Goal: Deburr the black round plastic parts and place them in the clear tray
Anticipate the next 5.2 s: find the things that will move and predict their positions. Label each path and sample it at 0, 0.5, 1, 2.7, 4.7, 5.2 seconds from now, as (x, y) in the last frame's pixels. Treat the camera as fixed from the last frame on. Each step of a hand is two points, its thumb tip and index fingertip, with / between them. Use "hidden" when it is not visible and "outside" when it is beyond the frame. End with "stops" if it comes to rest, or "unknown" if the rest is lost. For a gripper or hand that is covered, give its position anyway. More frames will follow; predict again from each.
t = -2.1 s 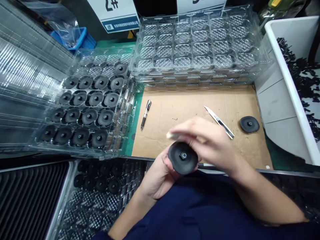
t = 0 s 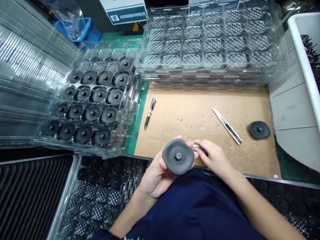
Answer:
black round plastic part: (178, 157) (183, 161) hidden hidden (180, 155) (174, 148)
white wedge sponge: (196, 147) (214, 137) (171, 153) (171, 147) (183, 131) (197, 135)
left hand: (165, 160)/(180, 140) (171, 163)/(186, 143) unknown
right hand: (198, 146)/(193, 142) (214, 144)/(208, 134) (193, 157)/(178, 154) (196, 152)/(181, 146) (192, 137)/(180, 131) (196, 139)/(191, 132)

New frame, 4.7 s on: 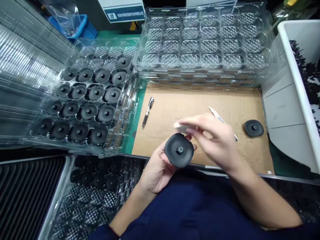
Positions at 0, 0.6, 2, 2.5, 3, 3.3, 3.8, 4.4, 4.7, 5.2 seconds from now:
black round plastic part: (179, 151) (173, 144) (177, 158) (175, 155) (173, 152) (174, 149) (171, 138) (176, 148) (178, 147) (180, 150)
white wedge sponge: (182, 127) (195, 132) (196, 128) (169, 159) (191, 126) (196, 133) (158, 146) (192, 141) (195, 141) (200, 133)
left hand: (179, 152)/(183, 134) (164, 148)/(173, 131) (167, 158)/(181, 140) unknown
right hand: (191, 132)/(179, 127) (194, 136)/(190, 129) (195, 128)/(189, 126) (192, 156)/(177, 149) (191, 130)/(185, 128) (197, 136)/(191, 130) (175, 156)/(162, 146) (190, 139)/(185, 136) (194, 139)/(190, 135) (201, 139)/(193, 132)

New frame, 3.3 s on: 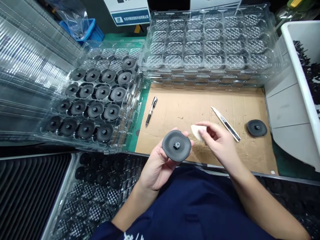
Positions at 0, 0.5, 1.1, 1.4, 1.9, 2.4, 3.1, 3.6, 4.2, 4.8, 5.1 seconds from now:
black round plastic part: (177, 146) (174, 135) (179, 143) (181, 143) (184, 146) (180, 141) (177, 140) (180, 152) (186, 152) (185, 139) (145, 167)
white wedge sponge: (198, 131) (162, 141) (194, 139) (197, 140) (202, 130) (193, 147) (180, 155) (194, 145) (191, 145) (189, 145) (188, 145)
left hand: (167, 148)/(176, 132) (176, 143)/(174, 128) (171, 147)/(177, 130) (171, 148)/(179, 130) (184, 153)/(179, 131) (176, 148)/(176, 129) (177, 145)/(173, 127) (167, 154)/(179, 135) (194, 166)/(167, 125) (176, 141)/(180, 146) (144, 165)/(146, 172)
right hand: (199, 134)/(193, 129) (178, 151)/(166, 141) (192, 138)/(187, 135) (196, 137)/(192, 134) (203, 137)/(196, 129) (193, 142)/(188, 140) (185, 154)/(172, 153) (193, 144)/(187, 139) (197, 147)/(191, 143) (193, 140)/(196, 148) (182, 135)/(187, 141)

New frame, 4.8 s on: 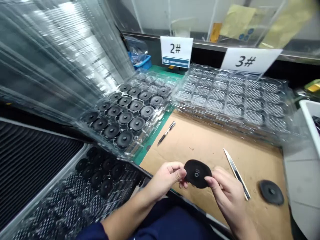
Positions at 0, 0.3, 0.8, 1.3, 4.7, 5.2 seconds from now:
black round plastic part: (198, 174) (154, 185) (87, 219) (95, 205) stops
white wedge sponge: (194, 179) (193, 179) (195, 179) (197, 178) (214, 171) (214, 171)
left hand: (187, 173)/(189, 178) (148, 183)/(146, 191) (84, 211)/(84, 207) (100, 207)/(109, 200) unknown
right hand: (203, 178)/(204, 187) (191, 166)/(193, 174) unknown

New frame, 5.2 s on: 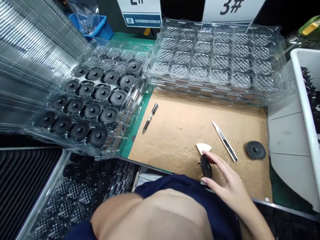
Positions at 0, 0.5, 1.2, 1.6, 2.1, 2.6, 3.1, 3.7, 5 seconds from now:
white wedge sponge: (203, 148) (203, 148) (203, 148) (184, 139) (174, 144) (173, 146) (172, 132) (179, 156) hidden
black round plastic part: (206, 167) (206, 165) (171, 143) (172, 137) (172, 137) (172, 138) (170, 138) (174, 145) hidden
right hand: (205, 177)/(206, 154) (204, 176)/(205, 152) (203, 154)/(204, 146) (186, 141)/(181, 138) (179, 142)/(174, 140) (180, 143)/(174, 139) (173, 137)/(168, 135) (176, 151)/(167, 147) (187, 170)/(174, 163)

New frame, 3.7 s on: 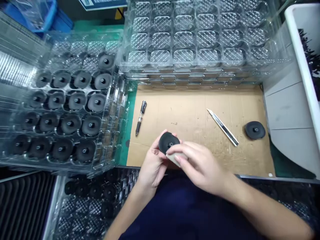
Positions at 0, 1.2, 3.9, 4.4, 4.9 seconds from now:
white wedge sponge: (175, 158) hidden hidden hidden (181, 147)
black round plastic part: (169, 144) hidden (184, 180) (181, 172) (178, 164)
right hand: (171, 152)/(161, 150) (186, 176)/(170, 171) (201, 170)/(181, 163) (181, 180)/(165, 171) (194, 153)/(176, 152)

